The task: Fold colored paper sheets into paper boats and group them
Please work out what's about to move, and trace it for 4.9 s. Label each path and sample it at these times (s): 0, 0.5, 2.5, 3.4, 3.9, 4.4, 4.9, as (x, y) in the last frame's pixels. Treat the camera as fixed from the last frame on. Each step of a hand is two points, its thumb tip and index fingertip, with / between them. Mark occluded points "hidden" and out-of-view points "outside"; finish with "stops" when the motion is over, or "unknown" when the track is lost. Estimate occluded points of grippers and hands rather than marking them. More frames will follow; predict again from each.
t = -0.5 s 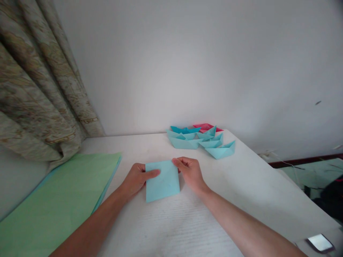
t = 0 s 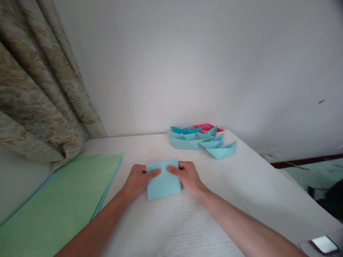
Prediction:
light blue folded paper: (163, 179) (167, 181) (157, 162) (155, 175) (161, 175) (160, 171) (162, 167)
right hand: (168, 167)/(169, 173) (167, 168)/(171, 174) (168, 166)/(174, 175) (166, 173)/(161, 166) (170, 171)/(166, 169) (165, 181)/(165, 175) (166, 172)/(170, 172)

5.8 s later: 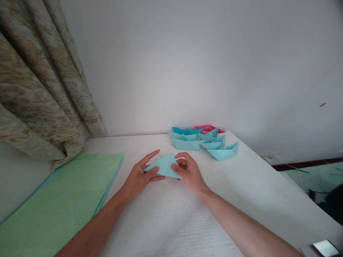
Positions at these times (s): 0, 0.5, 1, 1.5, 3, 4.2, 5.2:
light blue folded paper: (166, 167) (165, 185) (157, 174) (168, 182) (165, 179) (158, 166) (165, 185)
left hand: (160, 167)/(159, 152) (167, 180)/(159, 188) (159, 167)/(158, 174) (166, 178)/(165, 188) (163, 170)/(160, 185) (160, 168)/(162, 171) (165, 186)/(165, 193)
right hand: (172, 164)/(174, 159) (166, 174)/(166, 178) (172, 163)/(173, 171) (173, 161)/(172, 165) (167, 170)/(170, 178) (168, 174)/(167, 176) (166, 176)/(166, 175)

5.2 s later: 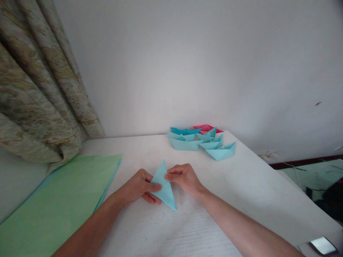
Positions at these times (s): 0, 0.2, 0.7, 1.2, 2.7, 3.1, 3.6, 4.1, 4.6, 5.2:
light blue folded paper: (163, 186) (164, 192) (163, 195) (161, 186) (159, 175) (158, 181) (161, 182) (171, 173) (165, 171) (163, 172)
left hand: (164, 187)/(163, 194) (164, 193)/(162, 201) (164, 191)/(154, 204) (162, 177)/(152, 192) (155, 163)/(152, 182) (153, 163)/(154, 187) (157, 166)/(156, 187) (169, 182)/(166, 161) (160, 169)/(163, 163) (159, 165)/(159, 155)
right hand: (164, 176)/(164, 176) (166, 172)/(165, 173) (170, 165)/(169, 172) (166, 170)/(168, 177) (166, 172)/(167, 180) (165, 177)/(166, 184) (163, 179)/(164, 185) (170, 169)/(172, 178) (171, 167)/(167, 160) (167, 169)/(166, 156)

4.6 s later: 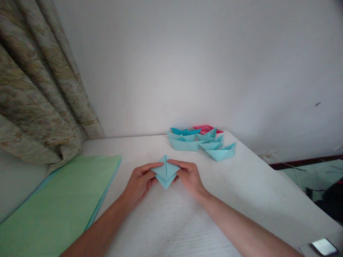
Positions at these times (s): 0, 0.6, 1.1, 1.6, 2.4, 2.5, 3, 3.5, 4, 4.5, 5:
light blue folded paper: (166, 172) (163, 173) (164, 183) (164, 198) (164, 182) (168, 185) (164, 181) (166, 193) (165, 182) (161, 169) (162, 169)
left hand: (160, 170)/(163, 164) (159, 166)/(159, 156) (163, 173)/(165, 173) (166, 179)/(155, 190) (162, 176)/(157, 187) (167, 182)/(161, 195) (162, 175)/(157, 189) (165, 184)/(153, 196) (164, 181)/(160, 193) (160, 169)/(161, 175) (163, 171)/(161, 179)
right hand: (171, 168)/(167, 161) (167, 169)/(166, 156) (167, 171)/(164, 174) (163, 182)/(167, 190) (168, 168)/(171, 176) (168, 168)/(171, 176) (168, 168)/(169, 175) (165, 174)/(166, 180) (168, 168)/(169, 176) (167, 169)/(168, 175) (164, 175)/(166, 182)

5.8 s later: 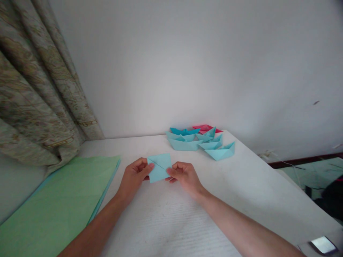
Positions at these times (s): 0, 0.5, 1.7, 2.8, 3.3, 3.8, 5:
light blue folded paper: (160, 168) (161, 190) (158, 181) (159, 169) (161, 166) (163, 169) (158, 179)
left hand: (155, 164)/(153, 167) (162, 175)/(157, 186) (153, 165)/(153, 172) (141, 155)/(143, 159) (150, 160)/(153, 158) (159, 169)/(157, 165) (159, 169)/(156, 180)
right hand: (166, 169)/(170, 174) (165, 172)/(167, 175) (171, 166)/(172, 171) (162, 179)/(162, 161) (173, 161)/(167, 164) (170, 166)/(172, 170) (161, 177)/(164, 186)

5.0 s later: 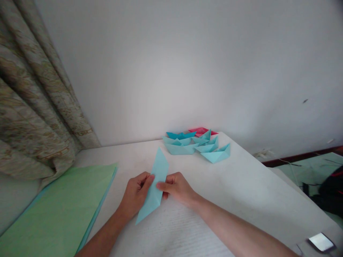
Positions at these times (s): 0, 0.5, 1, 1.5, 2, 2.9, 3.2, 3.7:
light blue folded paper: (155, 186) (157, 179) (158, 182) (156, 187) (153, 203) (150, 195) (164, 201) (158, 190)
left hand: (155, 176)/(153, 187) (153, 174)/(152, 184) (156, 175)/(156, 185) (156, 177)/(151, 188) (161, 185)/(154, 196) (154, 176)/(152, 187) (163, 186)/(160, 196) (154, 176)/(148, 189)
right hand: (157, 184)/(161, 193) (154, 199)/(159, 203) (160, 180)/(167, 189) (167, 171)/(171, 178) (167, 170)/(170, 177) (163, 172)/(166, 183) (167, 167)/(170, 177) (162, 176)/(165, 184)

